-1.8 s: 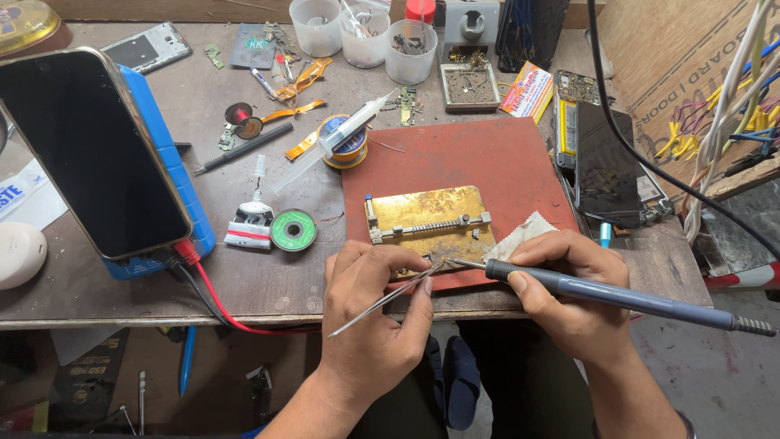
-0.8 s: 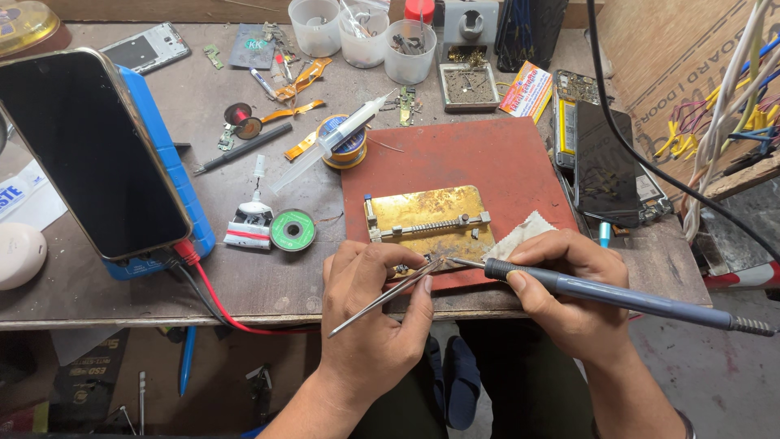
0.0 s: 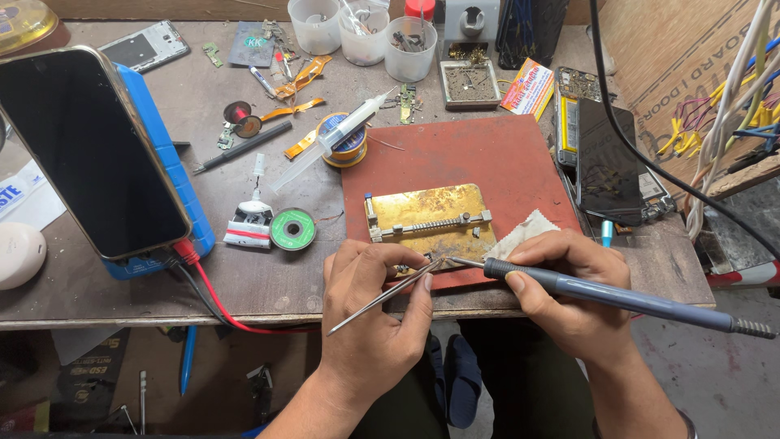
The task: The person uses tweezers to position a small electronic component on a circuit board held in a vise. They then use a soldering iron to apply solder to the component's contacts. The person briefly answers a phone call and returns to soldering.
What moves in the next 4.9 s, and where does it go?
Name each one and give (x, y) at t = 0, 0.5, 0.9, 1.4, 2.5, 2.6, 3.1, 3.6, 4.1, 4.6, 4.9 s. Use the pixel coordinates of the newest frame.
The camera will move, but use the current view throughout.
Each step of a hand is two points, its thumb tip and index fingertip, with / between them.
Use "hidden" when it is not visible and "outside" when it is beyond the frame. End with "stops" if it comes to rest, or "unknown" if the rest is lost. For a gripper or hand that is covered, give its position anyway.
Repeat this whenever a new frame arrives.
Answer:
blue-grey soldering iron: (611, 294) (607, 294) (607, 292) (608, 292) (610, 293) (610, 293) (612, 292) (612, 294) (611, 295) (617, 268) (543, 240)
metal tweezers: (384, 298) (383, 296) (385, 296) (385, 296) (385, 298) (386, 298) (384, 308) (382, 306) (384, 310) (379, 294) (375, 282)
left hand: (424, 281)/(415, 265) (424, 281)/(415, 265) (424, 282)/(416, 266) (423, 282)/(417, 266) (424, 283)/(418, 268) (424, 283)/(418, 267) (425, 287)/(421, 276) (424, 286)/(419, 272) (424, 288)/(417, 273) (420, 270)/(410, 262) (413, 258)/(401, 253)
right hand: (516, 275)/(520, 261) (512, 275)/(516, 262) (513, 275)/(517, 261) (514, 274)/(518, 260) (515, 274)/(518, 261) (514, 273)/(519, 260) (519, 269)/(525, 257) (521, 271)/(527, 258) (533, 272)/(541, 253) (546, 245)/(561, 219) (558, 236)/(521, 217)

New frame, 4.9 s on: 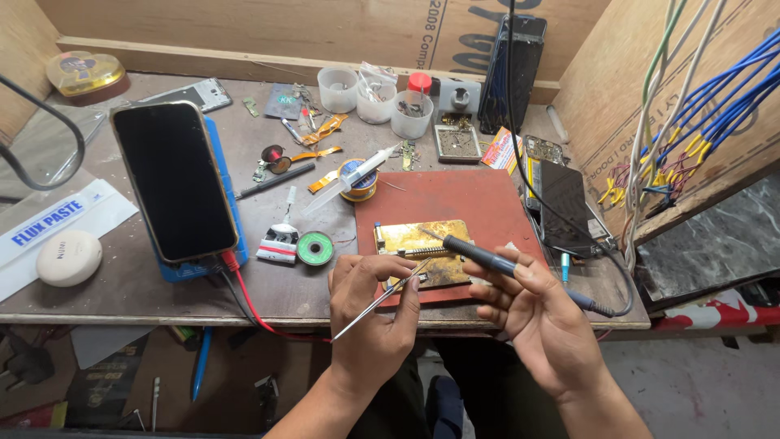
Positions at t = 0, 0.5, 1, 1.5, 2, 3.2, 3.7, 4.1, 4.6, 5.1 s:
blue-grey soldering iron: (514, 270) (498, 275) (486, 269) stops
metal tweezers: (381, 299) (366, 294) (364, 295) (375, 303) (396, 317) (433, 332) (475, 338) (512, 328) (507, 330) (506, 335)
left hand: (412, 280)/(404, 275) (401, 271)/(391, 271) (401, 272)/(391, 272) (411, 280)/(401, 277) (419, 294)/(415, 291) (432, 310)/(439, 279) (428, 297)/(434, 276) (418, 296)/(403, 272) (412, 300)/(398, 277) (412, 300)/(398, 280)
right hand: (526, 269)/(498, 254) (538, 287)/(481, 273) (541, 293)/(481, 287) (461, 286)/(461, 265) (451, 293)/(455, 275) (435, 326)/(429, 308) (459, 329)/(463, 311) (501, 328)/(499, 305) (489, 329)/(484, 309) (488, 332)/(482, 313)

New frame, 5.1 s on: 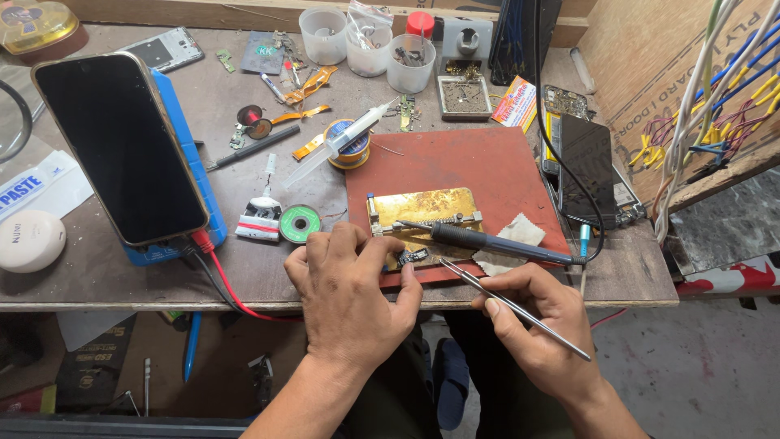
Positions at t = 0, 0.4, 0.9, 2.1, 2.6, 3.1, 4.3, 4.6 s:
metal tweezers: (514, 309) (514, 310) (516, 309) (527, 305) (527, 297) (511, 222) (497, 208) (497, 209)
small black circuit board: (413, 256) (412, 253) (414, 247) (409, 238) (413, 234) (425, 241) stops
left hand: (411, 274)/(395, 253) (412, 269)/(398, 249) (416, 267)/(398, 247) (408, 257)/(396, 243) (416, 258)/(396, 238) (424, 267)/(406, 243) (419, 263)/(407, 248) (418, 261)/(411, 250)
right hand: (494, 306)/(488, 286) (494, 309)/(487, 289) (497, 309)/(494, 287) (507, 304)/(504, 277) (503, 292)/(505, 269) (470, 232)/(479, 201) (452, 222)/(463, 193) (450, 224)/(463, 196)

